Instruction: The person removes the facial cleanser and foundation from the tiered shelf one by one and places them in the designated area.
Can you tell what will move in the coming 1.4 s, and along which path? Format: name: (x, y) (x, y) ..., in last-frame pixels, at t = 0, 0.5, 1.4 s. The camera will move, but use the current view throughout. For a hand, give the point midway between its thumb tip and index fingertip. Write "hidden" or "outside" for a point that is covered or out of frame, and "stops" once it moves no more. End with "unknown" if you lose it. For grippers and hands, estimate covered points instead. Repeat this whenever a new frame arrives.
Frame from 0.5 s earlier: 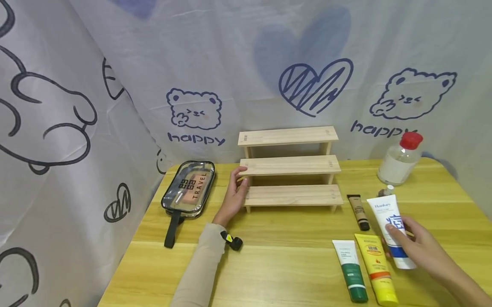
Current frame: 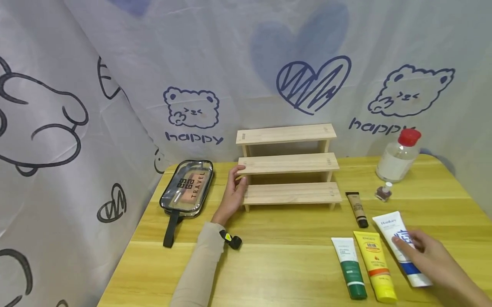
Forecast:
white and blue cleanser tube: (402, 248) (405, 260) (409, 262)

